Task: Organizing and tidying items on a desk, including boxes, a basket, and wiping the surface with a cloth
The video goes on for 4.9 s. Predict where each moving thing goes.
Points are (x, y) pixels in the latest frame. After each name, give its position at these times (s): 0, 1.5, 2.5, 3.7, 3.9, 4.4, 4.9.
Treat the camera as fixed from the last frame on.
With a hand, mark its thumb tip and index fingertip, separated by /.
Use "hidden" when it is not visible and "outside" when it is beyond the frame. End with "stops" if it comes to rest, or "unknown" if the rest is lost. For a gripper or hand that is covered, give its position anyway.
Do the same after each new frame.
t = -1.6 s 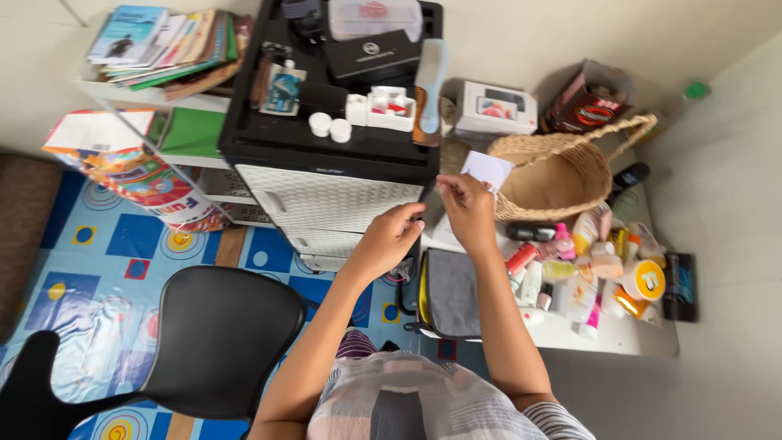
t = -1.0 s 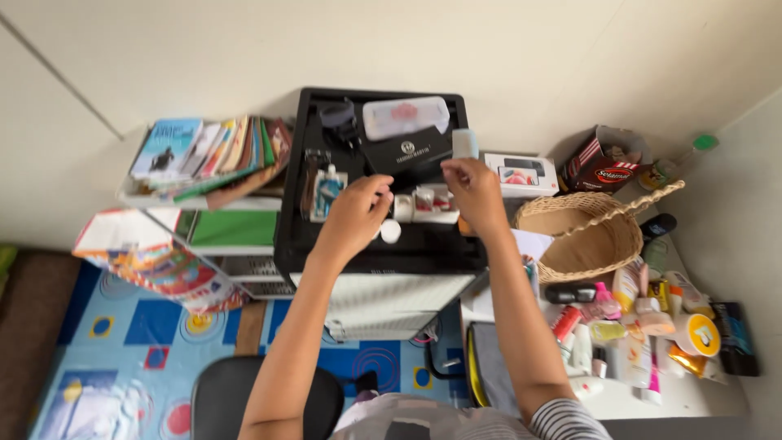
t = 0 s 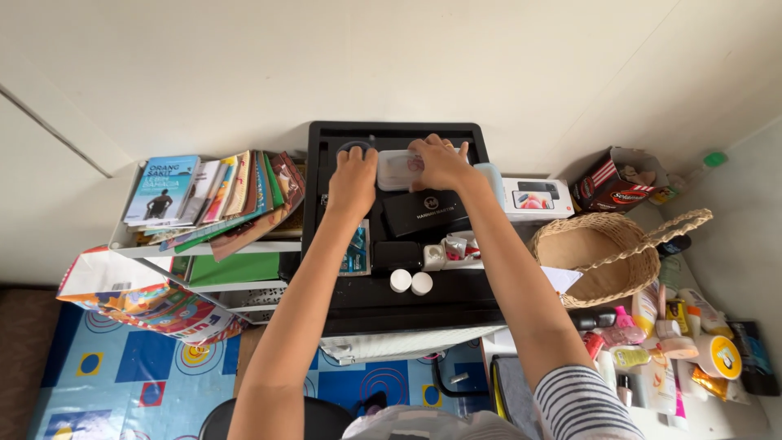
open white box of brushes and pens: (555, 286) (555, 286) (545, 300) (473, 98) (470, 97) (467, 100) (468, 106)
translucent plastic case with red print: (413, 169) (434, 189) stops
black Hannah Martin box: (425, 210) (435, 228) stops
dark grey strap watch: (356, 149) (361, 195) stops
left hand: (364, 182)/(370, 158) (556, 318)/(562, 297) (536, 323)/(526, 303) (468, 117)/(442, 88) (463, 112)/(441, 90) (464, 102)/(452, 105) (465, 119)/(447, 112)
right hand: (411, 190)/(410, 149) (601, 265)/(602, 248) (542, 339)/(570, 294) (464, 132)/(504, 86) (460, 126)/(497, 87) (454, 143)/(472, 115) (461, 134)/(475, 116)

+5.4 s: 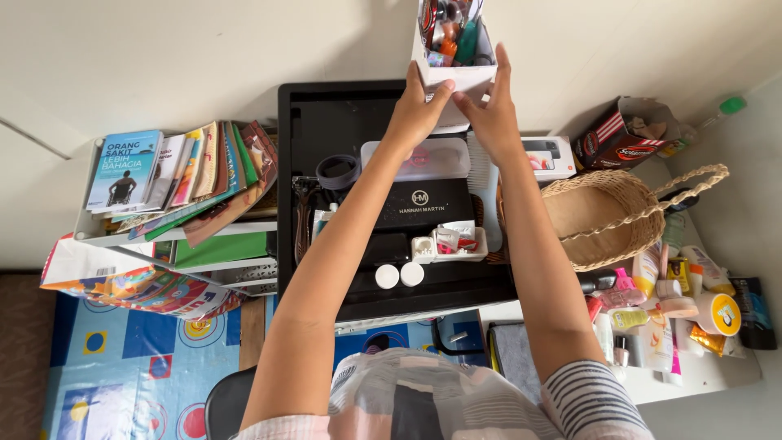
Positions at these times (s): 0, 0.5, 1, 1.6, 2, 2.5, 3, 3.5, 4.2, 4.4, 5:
white smartphone box: (545, 158) (545, 158) (545, 158) (545, 158) (553, 157) (556, 152) (708, 116) (606, 176) (350, 51) (376, 64) (377, 63)
left hand: (449, 80)/(412, 62) (486, 96)/(444, 46) (635, 191)/(609, 151) (516, 186)/(507, 177) (500, 177)/(492, 169) (504, 173)/(491, 166) (616, 158)/(569, 126) (576, 182)/(524, 105) (349, 81)/(304, 23) (369, 94)/(331, 38) (364, 98)/(335, 32)
right hand: (457, 93)/(500, 43) (482, 117)/(509, 69) (600, 190)/(591, 172) (526, 168)/(522, 177) (532, 150)/(517, 176) (534, 153)/(528, 170) (669, 122)/(669, 116) (560, 166)/(594, 88) (484, 63)/(486, 42) (465, 88)/(484, 37) (463, 85)/(482, 56)

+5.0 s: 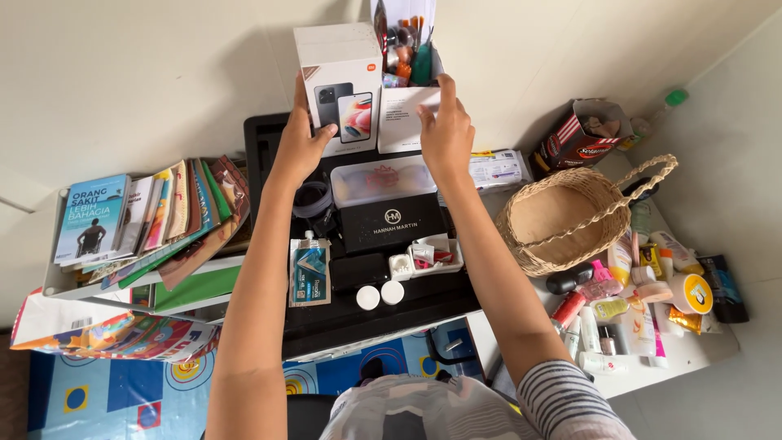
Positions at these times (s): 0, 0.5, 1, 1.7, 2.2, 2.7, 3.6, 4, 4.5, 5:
open white box of brushes and pens: (409, 81) (410, 84) (432, 155) stops
white smartphone box: (341, 95) (343, 99) (336, 99) (336, 99) (339, 100) (642, 269) (563, 309) (555, 297) (579, 288) (593, 320)
grey and yellow cloth: (505, 376) (505, 376) (505, 376) (505, 376) (505, 376) (505, 376) (511, 364) (590, 306) (536, 312) (598, 255)
left hand: (332, 127)/(298, 69) (333, 132)/(296, 75) (331, 127)/(284, 78) (343, 118)/(267, 79) (341, 145)/(287, 87) (569, 285)/(575, 231) (573, 326)/(529, 290) (573, 312)/(529, 288) (586, 308)/(533, 281) (590, 320)/(555, 286)
right hand: (425, 106)/(439, 79) (424, 108)/(438, 83) (421, 123)/(457, 77) (442, 150)/(450, 123) (436, 162)/(435, 150) (518, 239)/(510, 229) (543, 354)/(542, 344) (649, 330)/(665, 325) (605, 339)/(603, 310) (644, 269)/(621, 253)

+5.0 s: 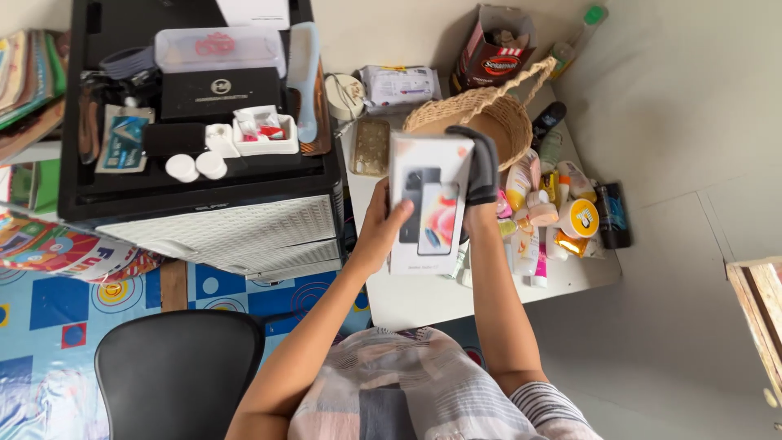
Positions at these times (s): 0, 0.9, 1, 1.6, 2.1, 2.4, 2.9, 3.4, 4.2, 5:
white smartphone box: (428, 205) (431, 211) (430, 210) (453, 240) (426, 191) (422, 190) (440, 175) (423, 174) (420, 176) (433, 127)
grey and yellow cloth: (479, 165) (482, 203) (481, 201) (501, 219) (451, 212) (446, 220) (456, 220) (470, 222) (426, 255) (398, 240)
left hand: (413, 199)/(400, 174) (446, 233)/(414, 162) (441, 238)/(412, 164) (442, 278)/(442, 197) (428, 184)/(399, 152) (419, 181)/(407, 154) (447, 189)/(410, 144) (407, 165)/(391, 145) (402, 176)/(369, 138) (402, 210)/(405, 146)
right hand: (473, 150)/(457, 137) (482, 171)/(507, 154) (480, 167)/(499, 146) (502, 130)/(497, 149) (454, 173)/(459, 156) (450, 221)/(463, 162) (448, 204)/(479, 169) (498, 207)/(479, 190) (434, 212)/(441, 196) (459, 192)/(473, 128)

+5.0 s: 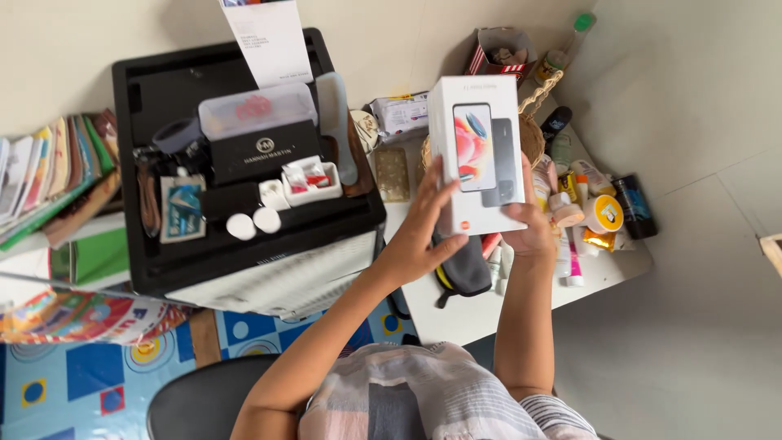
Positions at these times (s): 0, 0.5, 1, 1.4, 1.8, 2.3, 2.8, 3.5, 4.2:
open white box of brushes and pens: (269, 34) (269, 34) (269, 34) (269, 34) outside outside outside outside outside
white smartphone box: (479, 155) (295, 103) (238, 126) (151, 5) (156, 7) (205, 11) (193, 7) outside outside
left hand: (468, 238)/(463, 179) (289, 143)/(201, 66) (246, 172)/(227, 80) (132, 58)/outside (150, 41)/(120, 7) (186, 44)/outside (202, 40)/(156, 10) (231, 28)/(175, 6) (209, 28)/(154, 12)
right hand: (511, 212)/(511, 149) (360, 179)/(349, 76) (285, 152)/(224, 111) (264, 4)/outside (286, 33)/outside (275, 38)/(290, 4) (263, 57)/(294, 7) (261, 54)/outside (257, 54)/outside

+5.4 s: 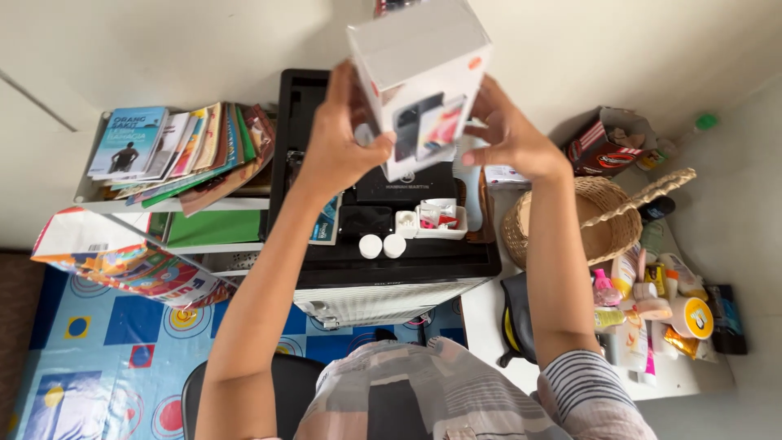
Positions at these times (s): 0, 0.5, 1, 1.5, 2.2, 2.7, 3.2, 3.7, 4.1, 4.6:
open white box of brushes and pens: (397, 6) (408, 45) (413, 44) (425, 46) (419, 47) (415, 50) (412, 60) (406, 54) (410, 51) (412, 53)
white smartphone box: (419, 93) (527, 54) (472, 43) (478, 46) (473, 53) (471, 52) (469, 59) (463, 52) (467, 55) (468, 59)
left hand: (389, 140)/(370, 68) (395, 74)/(396, 38) (393, 74)/(393, 59) (403, 72)/(407, 56) (401, 79)/(397, 47) (403, 93)/(379, 44) (397, 96)/(378, 53) (393, 100)/(367, 51) (398, 95)/(373, 50) (399, 103)/(374, 67)
right hand: (461, 160)/(455, 73) (506, 89)/(538, 54) (444, 86)/(492, 63) (448, 86)/(485, 82) (452, 92)/(471, 87) (453, 101)/(467, 89) (458, 84)/(465, 73) (451, 78)/(453, 81) (448, 106)/(461, 93) (479, 113)/(489, 87)

